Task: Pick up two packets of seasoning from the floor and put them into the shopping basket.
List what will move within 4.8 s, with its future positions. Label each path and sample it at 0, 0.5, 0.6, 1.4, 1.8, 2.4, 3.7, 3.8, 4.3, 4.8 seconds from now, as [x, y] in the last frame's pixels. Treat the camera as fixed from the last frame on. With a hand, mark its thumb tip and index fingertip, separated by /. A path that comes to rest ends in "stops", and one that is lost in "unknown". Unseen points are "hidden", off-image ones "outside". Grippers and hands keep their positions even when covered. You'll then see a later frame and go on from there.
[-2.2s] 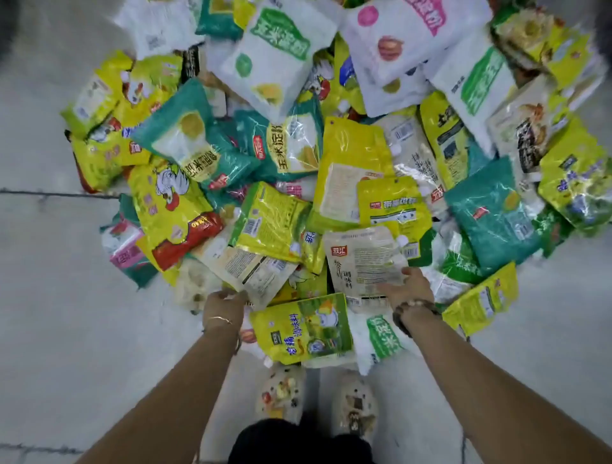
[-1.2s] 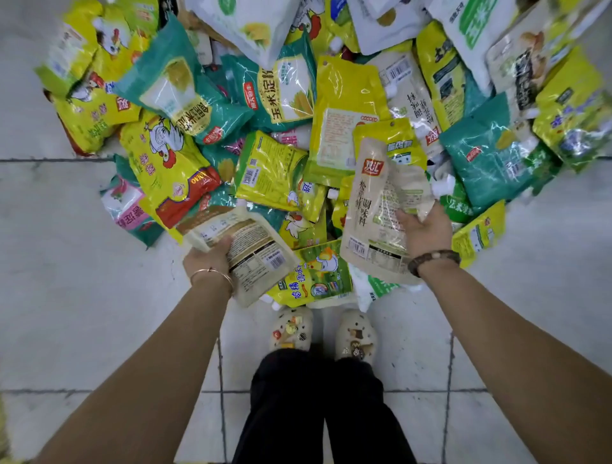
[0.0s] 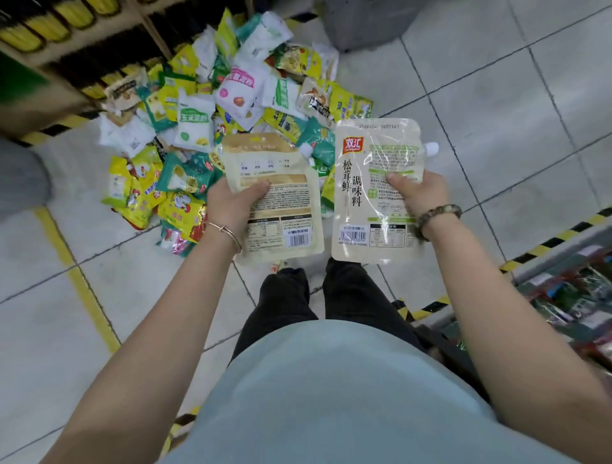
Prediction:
beige spout pouch with gold top: [274, 197] [422, 130] [454, 112] outside outside outside [345, 10] [344, 11] [342, 12] [346, 2]
cream spout pouch with green print: [377, 191] [546, 147] [576, 132] outside outside outside [372, 8] [372, 10] [370, 14] outside
left hand: [268, 184]/[262, 176] [418, 106]/[402, 101] [449, 88]/[432, 84] outside outside outside [340, 5]/[336, 7] [339, 6]/[334, 9] [338, 7]/[329, 13] outside
right hand: [388, 173]/[389, 174] [562, 127]/[562, 131] [593, 112]/[592, 117] outside outside outside outside outside/[374, 2] [374, 2]/[382, 2] outside

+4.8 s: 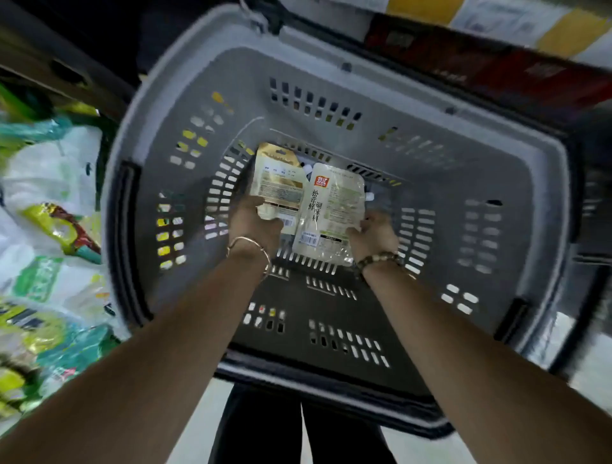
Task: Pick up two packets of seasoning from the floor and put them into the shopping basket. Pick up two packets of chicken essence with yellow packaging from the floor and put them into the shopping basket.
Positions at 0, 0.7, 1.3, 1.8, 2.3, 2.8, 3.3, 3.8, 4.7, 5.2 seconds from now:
yellow-green chicken essence pouch: [186, 331] [186, 331] [186, 331] [186, 331] [188, 326] [179, 332] [163, 351] [80, 430] [154, 376] [279, 266]
yellow chicken essence pouch with red logo: hidden [177, 319] [177, 319] [177, 319] [177, 319] [183, 324] [170, 325] [100, 398] [351, 436] [430, 290]
left hand: [273, 220]/[261, 199] [102, 418]/[72, 388] [67, 459]/[54, 437] [155, 377]/[141, 371] [166, 345]/[144, 352] [152, 350]/[141, 355] [135, 377]/[124, 383] outside [10, 428]/[29, 446] [239, 249]/[225, 267]
right hand: [351, 229]/[362, 215] [217, 346]/[231, 294] [92, 427]/[105, 397] [181, 348]/[187, 332] [193, 328]/[210, 312] [188, 326]/[199, 318] [182, 324]/[191, 312] [119, 382]/[141, 365] [390, 383]/[398, 440] [432, 267]/[439, 292]

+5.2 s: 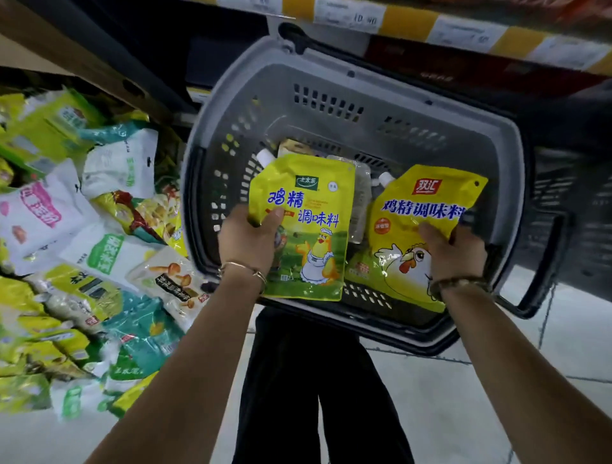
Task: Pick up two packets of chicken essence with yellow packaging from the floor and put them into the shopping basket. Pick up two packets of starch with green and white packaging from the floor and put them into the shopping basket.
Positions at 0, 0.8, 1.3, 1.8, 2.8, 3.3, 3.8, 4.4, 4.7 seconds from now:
yellow-green chicken essence pouch: [304, 226] [320, 193] [319, 195] [321, 192] stops
yellow chicken essence pouch with red logo: [419, 234] [380, 207] [375, 205] [374, 203] [374, 193] stops
left hand: [277, 205]/[267, 219] [310, 179]/[299, 183] [311, 184]/[299, 188] [324, 219]/[329, 183] [316, 204]/[297, 178] [192, 286]/[160, 255] [131, 370]/[106, 354] [174, 347]/[160, 343] [156, 343]/[131, 348]
right hand: [421, 219]/[428, 240] [385, 198]/[392, 203] [381, 200]/[389, 203] [360, 223]/[374, 194] [352, 216]/[366, 184] [251, 262]/[257, 217] [157, 339]/[153, 307] [204, 305]/[204, 289] [204, 302]/[205, 288]

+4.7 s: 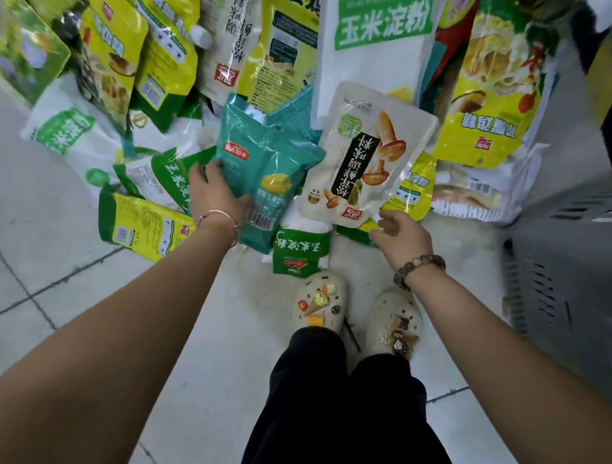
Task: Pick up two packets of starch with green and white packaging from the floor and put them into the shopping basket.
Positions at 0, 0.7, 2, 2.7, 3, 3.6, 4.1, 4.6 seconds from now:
teal corn starch bag: [263, 172] [269, 180] [260, 234] hidden hidden outside outside [603, 242]
cream pouch with mushroom picture: [363, 158] [365, 159] [428, 213] hidden hidden outside outside outside
left hand: [251, 194]/[216, 163] [251, 183]/[246, 186] [251, 218]/[236, 245] unknown
right hand: [371, 228]/[379, 211] [386, 171]/[408, 176] [425, 201]/[450, 197] unknown

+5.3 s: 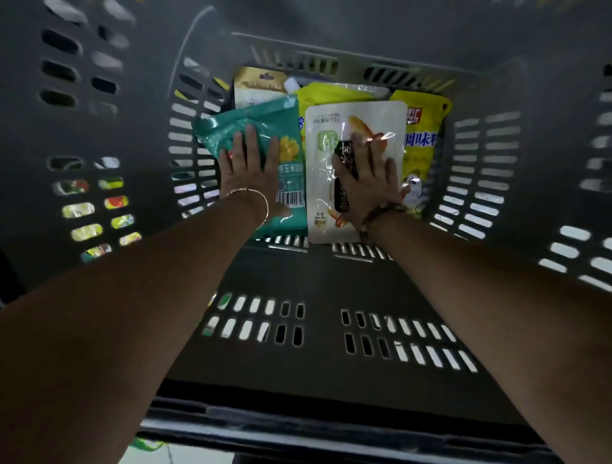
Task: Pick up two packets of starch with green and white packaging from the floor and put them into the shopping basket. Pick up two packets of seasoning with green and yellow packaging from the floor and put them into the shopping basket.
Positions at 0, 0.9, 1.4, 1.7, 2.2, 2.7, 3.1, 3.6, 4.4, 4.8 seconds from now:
teal corn starch bag: [258, 165] [247, 155] stops
green and white starch bag: [159, 361] [159, 361] [159, 361] [159, 361] [159, 361] [159, 361] [182, 345] [183, 339] outside outside
yellow spout pouch with green bottom: hidden hidden [164, 293] [164, 293] [164, 293] [164, 293] [178, 281] [176, 289] [90, 403] outside
left hand: [292, 208]/[272, 131] [298, 198]/[264, 138] [107, 398]/[35, 311] outside outside [166, 383]/[158, 377] [177, 351]/[170, 359] [173, 351]/[178, 355] outside outside
right hand: [339, 208]/[333, 151] [350, 188]/[363, 127] [225, 286]/[216, 200] outside [79, 446]/[70, 402] [183, 330]/[190, 307] [190, 290]/[206, 262] [173, 293]/[188, 274] [90, 399]/[89, 380] outside

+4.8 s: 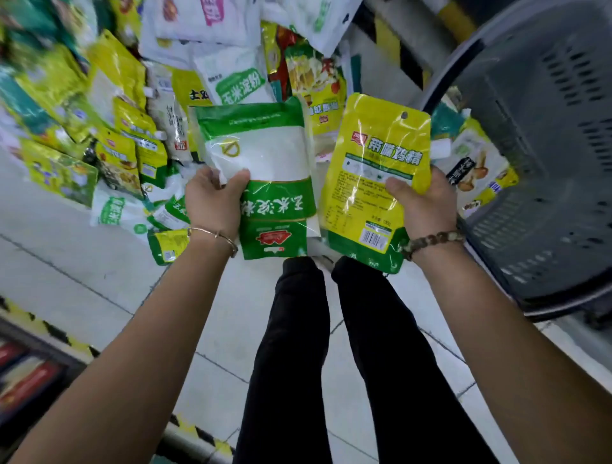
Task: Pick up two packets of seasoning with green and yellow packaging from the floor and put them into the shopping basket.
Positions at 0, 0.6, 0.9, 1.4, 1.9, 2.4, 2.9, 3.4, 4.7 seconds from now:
green and white starch bag: [260, 177] [466, 148] [511, 150] [471, 161] [460, 159] [471, 163] [465, 163] [475, 156] [475, 156]
yellow spout pouch with green bottom: [376, 182] outside [606, 229] [536, 219] [495, 194] [498, 189] [491, 189] [501, 184] [501, 184]
left hand: [245, 168]/[231, 186] [486, 130]/[437, 112] [537, 139]/[499, 112] [487, 163]/[467, 140] [471, 162]/[457, 139] [457, 182]/[495, 149] [453, 184]/[487, 149] [490, 175]/[499, 141] [267, 227]/[241, 200]
right hand: [383, 172]/[397, 160] outside outside [554, 215]/[553, 220] [504, 192]/[509, 193] [480, 194]/[511, 175] [462, 196]/[493, 173] [501, 195]/[528, 176] [310, 212]/[316, 177]

